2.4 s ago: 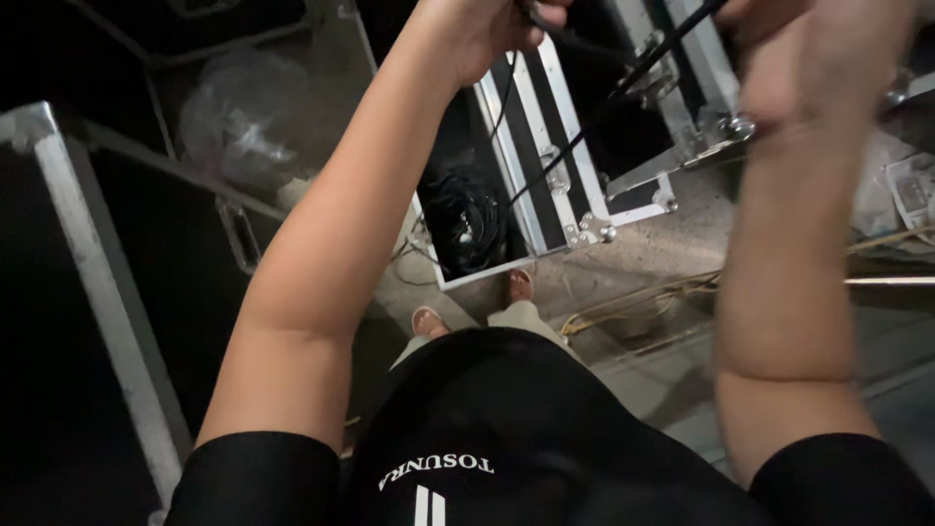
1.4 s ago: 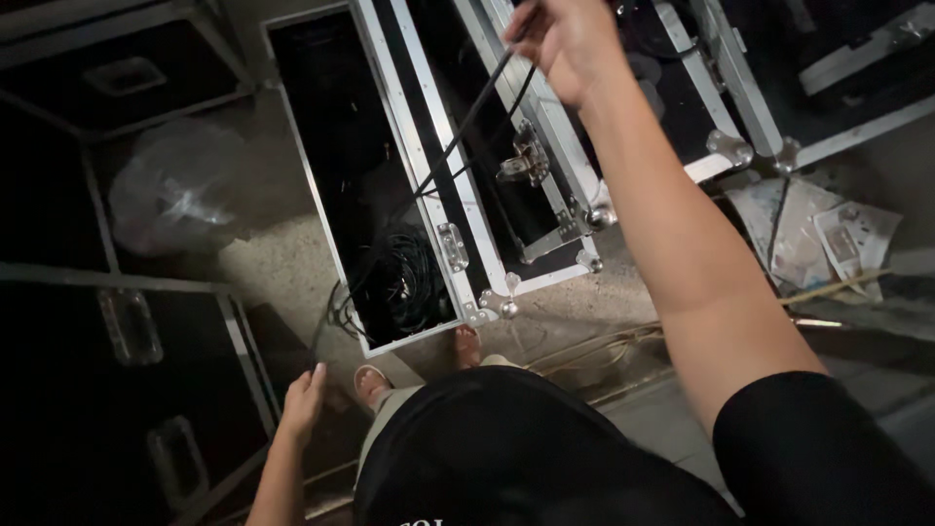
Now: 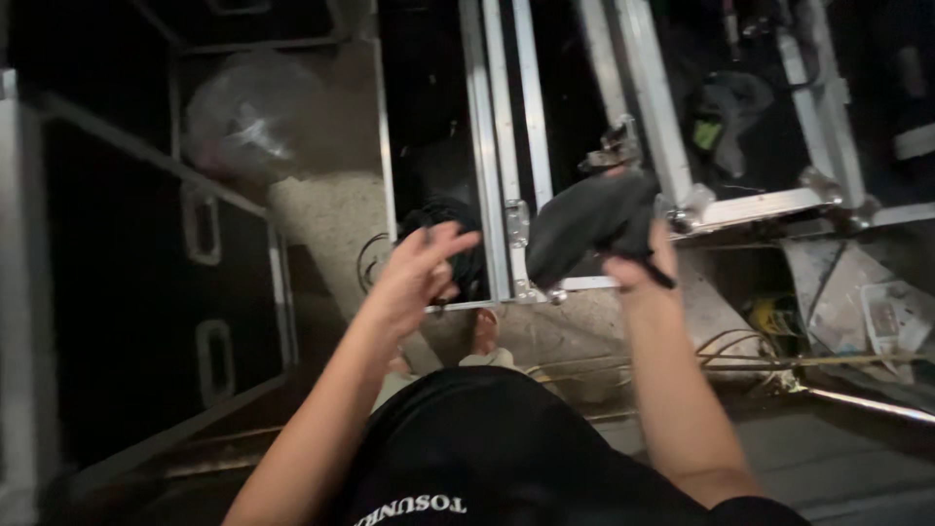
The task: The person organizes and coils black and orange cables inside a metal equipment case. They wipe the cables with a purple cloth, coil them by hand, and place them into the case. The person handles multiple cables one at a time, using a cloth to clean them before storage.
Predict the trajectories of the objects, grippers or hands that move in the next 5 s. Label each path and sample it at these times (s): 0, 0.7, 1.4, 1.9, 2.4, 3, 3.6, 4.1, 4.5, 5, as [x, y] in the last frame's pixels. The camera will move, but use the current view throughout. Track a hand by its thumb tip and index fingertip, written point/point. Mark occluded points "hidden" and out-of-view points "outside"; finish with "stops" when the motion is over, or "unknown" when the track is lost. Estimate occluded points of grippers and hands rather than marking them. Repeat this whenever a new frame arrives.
black audio cable with metal jack plug: [428, 241] [354, 236] [384, 243] [417, 213] [417, 216] [416, 278] [435, 336] [408, 210] [411, 188] [425, 253]
purple and gray cloth: [592, 222] [440, 284] [488, 268] [456, 282] [437, 250] [464, 203] [429, 221] [433, 226] [456, 222] [453, 186]
left hand: [445, 239]/[452, 231] [381, 229]/[377, 237] [370, 186]/[394, 183] [399, 162]/[425, 165] [406, 257]/[403, 242] [387, 339]/[384, 357] [376, 325]/[394, 307] [421, 235]/[426, 225] [440, 204]/[450, 213] [406, 278]/[400, 303]
right hand: [648, 192]/[622, 180] [564, 272]/[551, 272] [465, 262]/[453, 241] [429, 277]/[428, 283] [426, 211]/[404, 215] [440, 201]/[426, 194] [412, 164]/[390, 175] [378, 217]/[374, 180] [422, 210]/[420, 202] [465, 126]/[437, 129]

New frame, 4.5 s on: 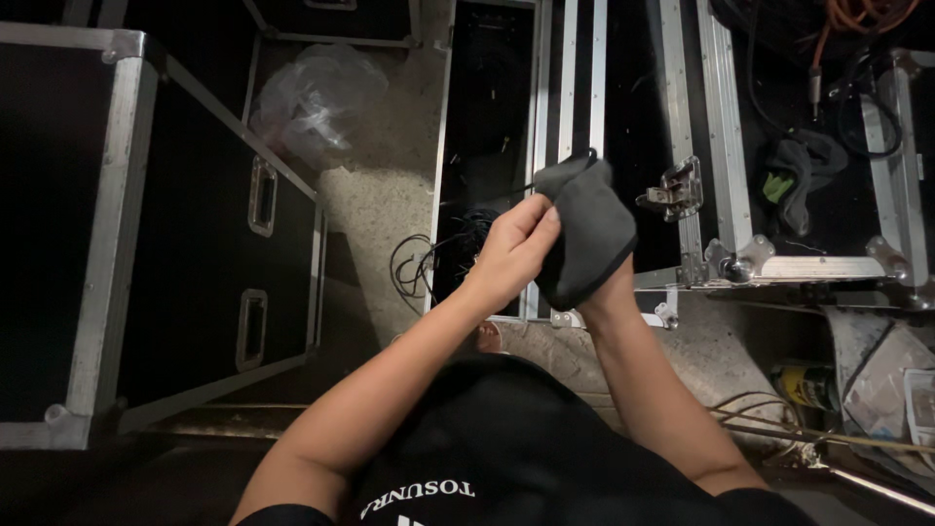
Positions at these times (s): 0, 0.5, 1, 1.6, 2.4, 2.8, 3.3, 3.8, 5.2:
black audio cable with metal jack plug: [538, 193] [530, 257] [511, 313] [604, 362] [588, 201] [576, 203] [542, 242] [483, 197] [483, 206]
purple and gray cloth: [587, 231] [565, 201] [656, 178] [774, 173] [605, 188] [597, 199] [557, 183] [509, 188] [498, 258]
left hand: [560, 213]/[561, 224] [521, 274]/[504, 298] [417, 348]/[398, 373] [531, 268]/[530, 267] [584, 229]/[588, 212] [567, 240]/[545, 264] [539, 269]/[527, 273] [459, 190]/[470, 197] [505, 193]/[484, 244]
right hand: [548, 214]/[550, 207] [586, 149]/[559, 146] [678, 129]/[655, 133] [866, 101]/[817, 115] [658, 149]/[621, 130] [611, 166]/[587, 169] [574, 141]/[573, 148] [523, 192]/[514, 187] [503, 249]/[497, 218]

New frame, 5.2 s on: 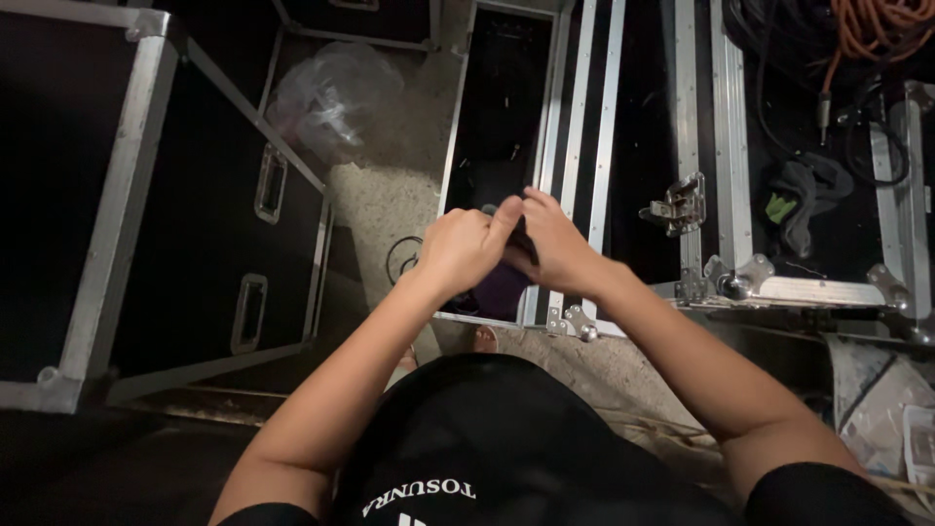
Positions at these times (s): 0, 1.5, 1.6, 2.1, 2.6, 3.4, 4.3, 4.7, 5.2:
black audio cable with metal jack plug: [492, 213] [531, 180] [520, 179] [539, 158] [538, 151] [512, 162] [542, 70] [520, 146] [418, 131]
purple and gray cloth: [504, 266] [571, 246] [587, 257] [587, 170] [541, 189] [538, 181] [565, 195] [520, 199] [584, 197]
left hand: [513, 202]/[491, 251] [509, 118]/[507, 159] [469, 111]/[464, 155] [500, 114]/[518, 169] [539, 112]/[528, 163] [514, 155]/[513, 169] [498, 104]/[515, 124] [524, 130]/[502, 165] [292, 54]/[297, 86]
right hand: [510, 257]/[505, 226] [594, 234]/[597, 225] [603, 244]/[606, 235] [622, 149]/[618, 124] [565, 166]/[574, 164] [555, 163]/[560, 160] [582, 179]/[589, 164] [532, 169]/[547, 174] [604, 175]/[612, 184]

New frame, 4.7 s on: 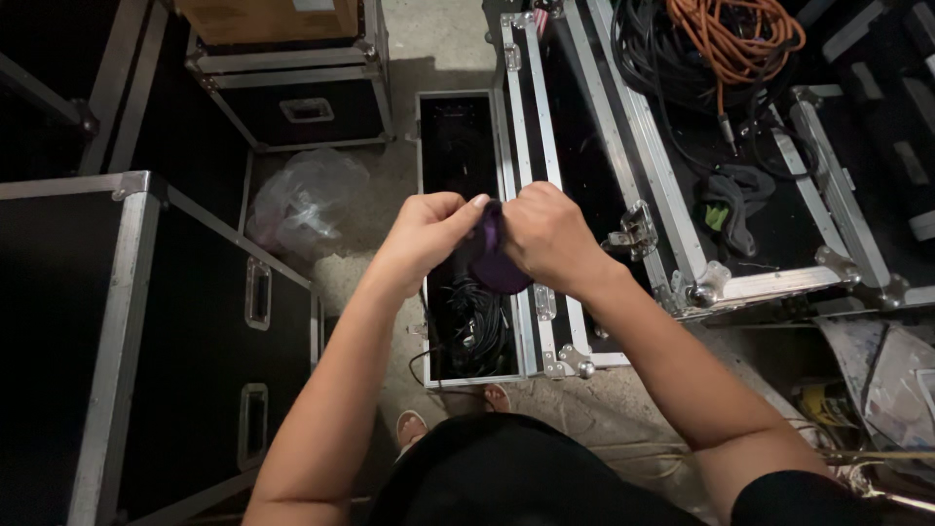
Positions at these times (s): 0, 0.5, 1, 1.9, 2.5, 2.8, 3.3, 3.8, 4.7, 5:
black audio cable with metal jack plug: [485, 212] [394, 219] [462, 222] [420, 133] [397, 152] [393, 301] [428, 236] [395, 165] [444, 246] [393, 204]
purple and gray cloth: [497, 256] [552, 240] [517, 240] [576, 224] [536, 229] [513, 246] [485, 256] [538, 235] [483, 249] [513, 241]
left hand: [484, 198]/[473, 231] [275, 183]/[282, 207] [445, 212]/[445, 236] [299, 215]/[312, 221] [307, 188]/[357, 230] [336, 221]/[327, 232] [401, 210]/[420, 246] [298, 244]/[320, 241] [433, 208]/[445, 264] [287, 177]/[321, 226]
right hand: [500, 228]/[513, 230] [564, 217]/[573, 223] [519, 214]/[527, 219] [594, 206]/[598, 205] [554, 202]/[565, 207] [518, 221]/[525, 220] [493, 231]/[489, 226] [557, 215]/[562, 217] [477, 231]/[479, 217] [512, 221]/[518, 210]

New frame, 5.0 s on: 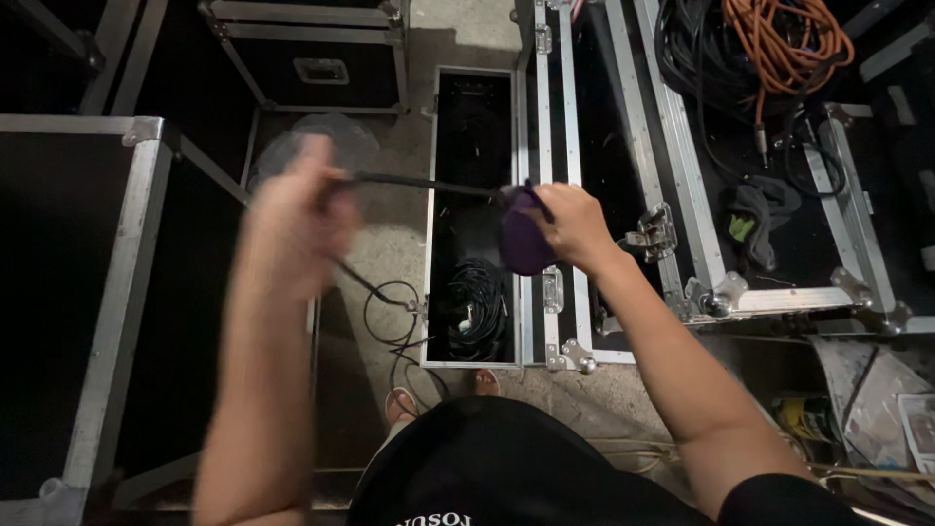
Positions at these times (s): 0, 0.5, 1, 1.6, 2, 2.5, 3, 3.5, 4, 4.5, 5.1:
black audio cable with metal jack plug: [409, 181] [395, 133] [428, 211] [414, 176] [370, 126] [398, 246] [446, 189] [456, 165] [407, 199] [467, 201] [513, 221]
purple and gray cloth: [524, 232] [537, 211] [481, 232] [489, 234] [518, 237] [524, 233] [543, 238] [564, 270] [782, 222] [777, 233] [777, 233]
left hand: [307, 141]/[337, 195] [273, 186]/[317, 217] [413, 206]/[407, 177] [357, 157]/[358, 212] [275, 209]/[331, 239] [360, 196]/[380, 239] [386, 155]/[376, 202] [375, 145]/[386, 180] [406, 198]/[429, 217] [439, 226]/[471, 237] [362, 319]/[362, 341]
right hand: [526, 212]/[533, 202] [540, 187]/[554, 189] [497, 205]/[497, 207] [493, 215]/[498, 205] [516, 232]/[526, 232] [502, 240]/[498, 228] [515, 243]/[525, 229] [574, 286]/[567, 283] [766, 214]/[800, 205] [487, 259]/[475, 255] [642, 160]/[640, 166]

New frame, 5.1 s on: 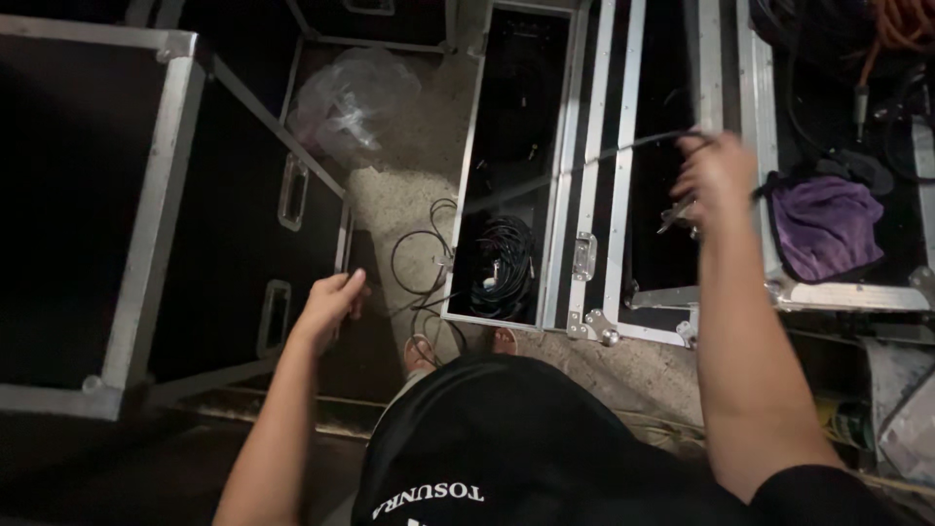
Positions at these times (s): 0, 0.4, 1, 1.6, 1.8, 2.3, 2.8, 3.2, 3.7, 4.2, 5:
black audio cable with metal jack plug: [533, 186] [479, 246] [446, 202] [367, 209] [336, 211] [427, 262] [447, 248] [413, 213] [363, 197] [440, 250] [468, 232]
left hand: [368, 270]/[367, 291] [433, 216]/[451, 221] [495, 237]/[494, 223] [209, 54]/[263, 77] [166, 46]/[213, 84] [427, 189]/[436, 203] [443, 199]/[466, 211] [325, 91]/[353, 90] [306, 103]/[338, 128] [420, 184]/[454, 219] [451, 198]/[492, 233]
right hand: [686, 132]/[682, 139] [547, 240]/[533, 243] [506, 240]/[486, 238] [521, 343]/[522, 342] [546, 366]/[546, 365] [534, 186]/[510, 188] [454, 274]/[459, 227] [505, 334]/[497, 329] [568, 337]/[584, 353] [479, 200]/[464, 186] [524, 208]/[510, 190]

